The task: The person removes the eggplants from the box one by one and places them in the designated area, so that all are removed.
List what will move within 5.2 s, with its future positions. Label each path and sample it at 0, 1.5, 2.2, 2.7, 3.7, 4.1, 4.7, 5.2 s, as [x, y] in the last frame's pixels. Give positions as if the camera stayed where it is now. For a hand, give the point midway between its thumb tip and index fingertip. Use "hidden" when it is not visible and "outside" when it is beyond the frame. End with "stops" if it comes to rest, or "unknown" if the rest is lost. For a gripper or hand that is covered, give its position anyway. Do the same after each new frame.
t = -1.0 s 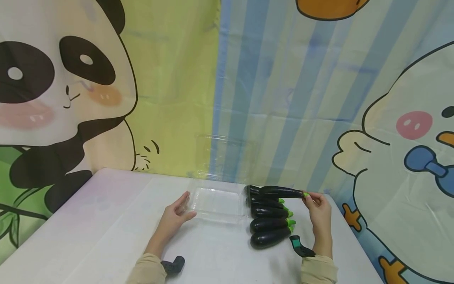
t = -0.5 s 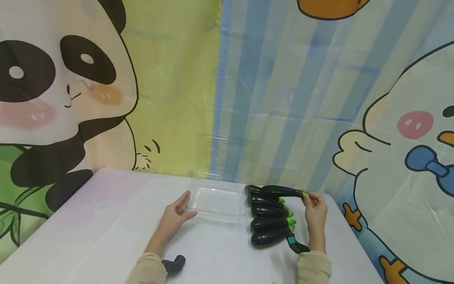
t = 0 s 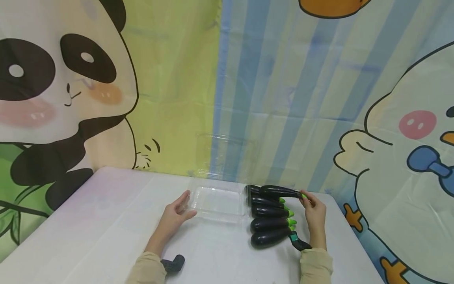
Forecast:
dark purple toy eggplant: [281, 192] [281, 196] [279, 226] [276, 252] [270, 251] [270, 245] [271, 237] [271, 237]
right hand: [302, 196] [301, 207] [305, 226] [297, 244] [290, 245] [291, 241] [292, 234] [291, 235]

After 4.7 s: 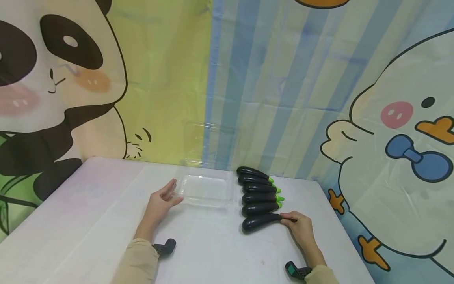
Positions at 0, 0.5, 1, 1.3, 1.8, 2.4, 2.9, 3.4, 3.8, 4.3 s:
clear plastic clamshell box: [205, 183] [206, 184] [204, 188] [205, 194] [206, 207] [208, 219] [204, 221] stops
left hand: [176, 189] [174, 190] [170, 191] [171, 199] [171, 215] [168, 231] [167, 207] [153, 183] [156, 177] [165, 165]
right hand: [280, 219] [279, 220] [279, 218] [280, 217] [287, 217] [290, 219] [292, 212] [298, 199] [285, 184] [278, 180]

